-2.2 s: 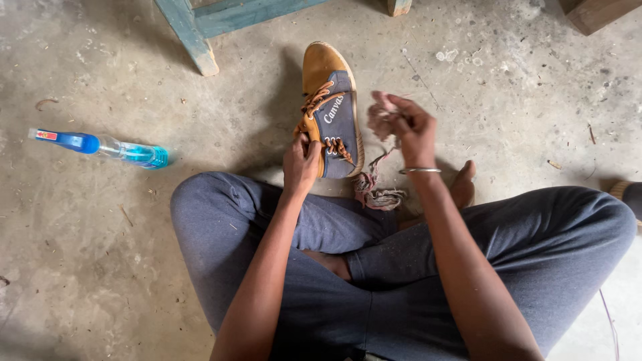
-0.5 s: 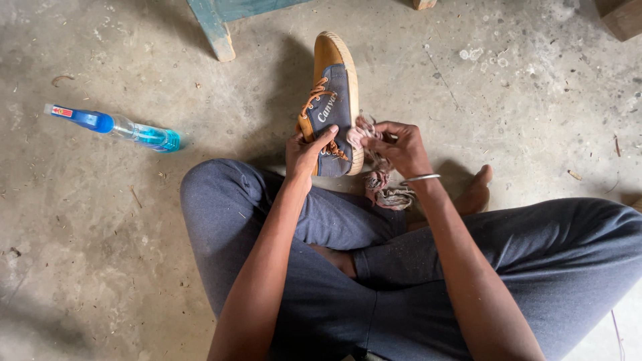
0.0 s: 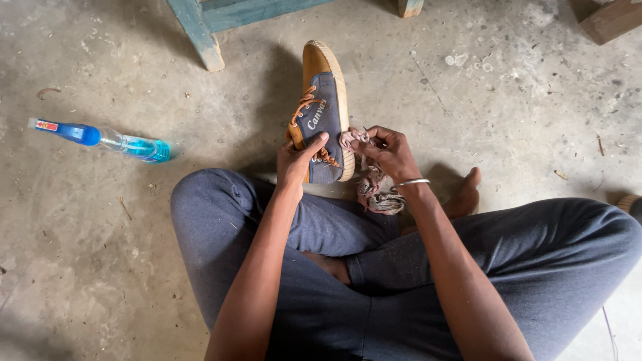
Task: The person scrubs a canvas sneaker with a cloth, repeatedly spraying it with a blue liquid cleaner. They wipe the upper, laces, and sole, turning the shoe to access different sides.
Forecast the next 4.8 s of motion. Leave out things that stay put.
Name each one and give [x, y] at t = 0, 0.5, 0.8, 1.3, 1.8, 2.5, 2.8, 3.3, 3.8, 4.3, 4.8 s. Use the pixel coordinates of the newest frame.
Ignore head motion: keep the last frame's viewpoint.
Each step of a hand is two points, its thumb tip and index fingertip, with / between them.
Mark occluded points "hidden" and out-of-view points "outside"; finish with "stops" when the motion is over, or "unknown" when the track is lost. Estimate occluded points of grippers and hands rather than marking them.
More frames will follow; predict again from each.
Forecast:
navy and tan canvas sneaker: [323, 112] [326, 116] [325, 115] [326, 112] [321, 117] [312, 117] [313, 101] [338, 94] [343, 103] [329, 112] [333, 114]
blue spray bottle: [106, 139] [106, 139] [106, 139] [106, 139] [106, 139] [219, 130] [282, 132] [309, 133] [426, 102] [428, 110] [407, 151]
pink frayed cloth: [357, 145] [358, 143] [383, 147] [350, 190] stops
left hand: [326, 137]/[321, 132] [328, 142]/[326, 139] [327, 140]/[324, 135] [330, 138]/[326, 133] [173, 159]/[135, 153] [254, 121]/[233, 111] [310, 124]/[301, 121] [348, 156]/[328, 110] [365, 148]/[351, 126] [318, 139]/[313, 143] [313, 141]/[314, 139]
right hand: [355, 147]/[359, 145] [355, 131]/[360, 134] [381, 135]/[384, 136] [359, 135]/[362, 127] [330, 161]/[348, 134] [324, 167]/[341, 129] [337, 173]/[339, 113] [333, 161]/[339, 127] [408, 117]/[407, 95] [420, 121]/[424, 77] [390, 151]/[393, 140]

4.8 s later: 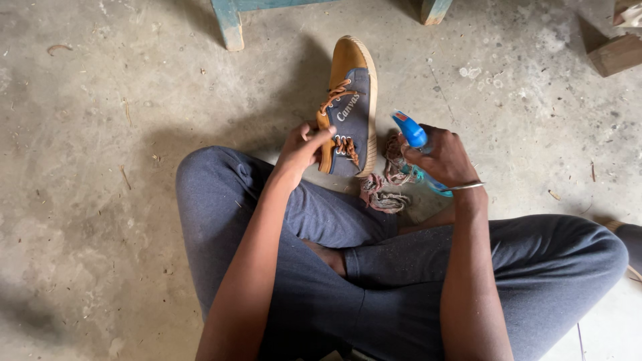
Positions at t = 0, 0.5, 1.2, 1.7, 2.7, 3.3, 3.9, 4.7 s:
navy and tan canvas sneaker: [350, 107] [336, 105] [338, 104] [337, 106] [326, 106] [331, 106] stops
blue spray bottle: [421, 150] [398, 146] [389, 141] [391, 139] [497, 120] [496, 121] [509, 60] [502, 50]
pink frayed cloth: [397, 160] [397, 160] [397, 160] [397, 160] [397, 160] [391, 167] [411, 166] [391, 156]
left hand: [327, 132]/[328, 131] [308, 128]/[298, 121] [311, 130]/[312, 130] [311, 130]/[310, 127] [307, 124]/[304, 121] [331, 126]/[321, 114] stops
right hand: [403, 149]/[406, 139] [375, 154]/[388, 142] [365, 143]/[383, 134] [367, 139]/[384, 132] [469, 119]/[500, 116] [390, 149]/[404, 149] [477, 68]/[518, 57] [390, 139]/[396, 134]

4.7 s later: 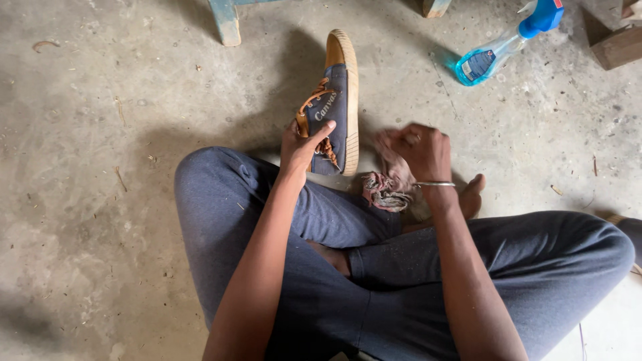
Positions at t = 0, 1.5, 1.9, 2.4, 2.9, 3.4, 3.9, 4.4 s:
pink frayed cloth: [393, 155] [355, 81] [356, 117] [349, 110] [345, 85] [348, 88] [354, 122] [348, 121]
right hand: [391, 138]/[397, 132] [352, 76]/[358, 76] [357, 117]/[365, 118] [348, 110]/[354, 111] [345, 82]/[350, 81] [348, 83]/[354, 86] [352, 131]/[356, 130] [347, 118]/[354, 121]

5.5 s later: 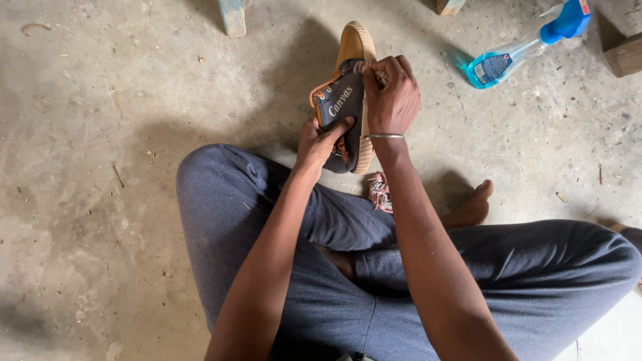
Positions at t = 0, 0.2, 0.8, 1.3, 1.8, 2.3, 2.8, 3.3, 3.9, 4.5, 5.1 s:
pink frayed cloth: [369, 73] [373, 90] [370, 133] [362, 80] [366, 106] [371, 111] [376, 112] [375, 109] [381, 127] stops
right hand: [367, 69]/[374, 74] [373, 87]/[379, 91] [374, 121]/[377, 121] [360, 66]/[365, 73] [364, 104]/[375, 110] [376, 103]/[382, 106] [373, 80]/[380, 84] [373, 68]/[378, 76] [376, 149]/[374, 148] [376, 142]/[377, 136] [378, 126]/[380, 127]

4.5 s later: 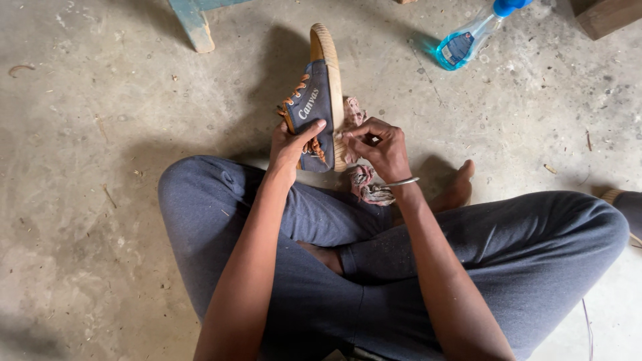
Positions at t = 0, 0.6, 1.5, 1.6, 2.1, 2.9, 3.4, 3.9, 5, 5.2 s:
navy and tan canvas sneaker: [316, 100] [319, 101] [316, 102] [317, 101] [316, 102] [315, 100] [311, 99] [316, 100] [312, 109] [339, 109]
pink frayed cloth: [353, 125] [354, 125] [349, 127] [347, 127] [348, 128] [346, 125] [350, 138] [380, 137] [356, 141] [364, 142]
left hand: [322, 124]/[315, 117] [324, 125]/[318, 119] [323, 126]/[316, 118] [324, 126]/[317, 119] [323, 125]/[318, 119] [320, 124]/[315, 118] [314, 120]/[309, 114] [316, 121]/[309, 114] [297, 123]/[300, 117] [317, 137]/[315, 129]
right hand: [348, 138]/[348, 133] [349, 123]/[353, 123] [341, 137]/[350, 136] [339, 127]/[348, 127] [345, 134]/[348, 130] [342, 133]/[344, 129] [348, 173]/[348, 167] [399, 114]/[389, 116] [332, 146]/[330, 141] [326, 151]/[327, 140]

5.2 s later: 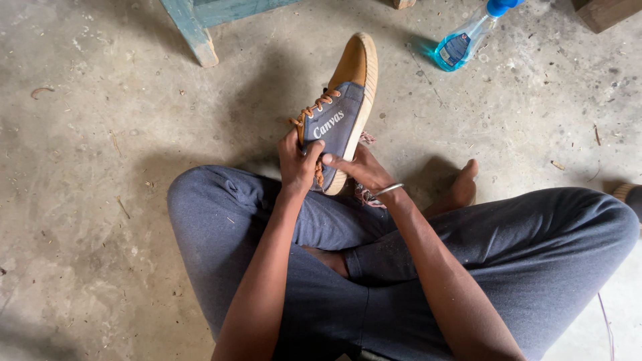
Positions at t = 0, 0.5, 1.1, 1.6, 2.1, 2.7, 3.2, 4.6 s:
navy and tan canvas sneaker: [340, 113] [352, 98] [311, 95] [318, 101] [276, 96] [269, 110] [274, 112] [330, 108]
pink frayed cloth: [365, 145] [375, 139] [337, 131] [349, 137] [359, 151] [385, 131] stops
left hand: [318, 142]/[316, 134] [315, 127]/[299, 114] [292, 115]/[296, 110] [310, 126]/[306, 119] [270, 120]/[287, 109] [249, 120]/[293, 92] [264, 127]/[294, 115] [250, 121]/[284, 111]
right hand: [328, 156]/[330, 144] [355, 127]/[364, 127] [320, 152]/[326, 116] [363, 136]/[349, 114] [383, 117]/[378, 113] [303, 172]/[315, 130] [318, 158]/[335, 125] [397, 112]/[385, 127]

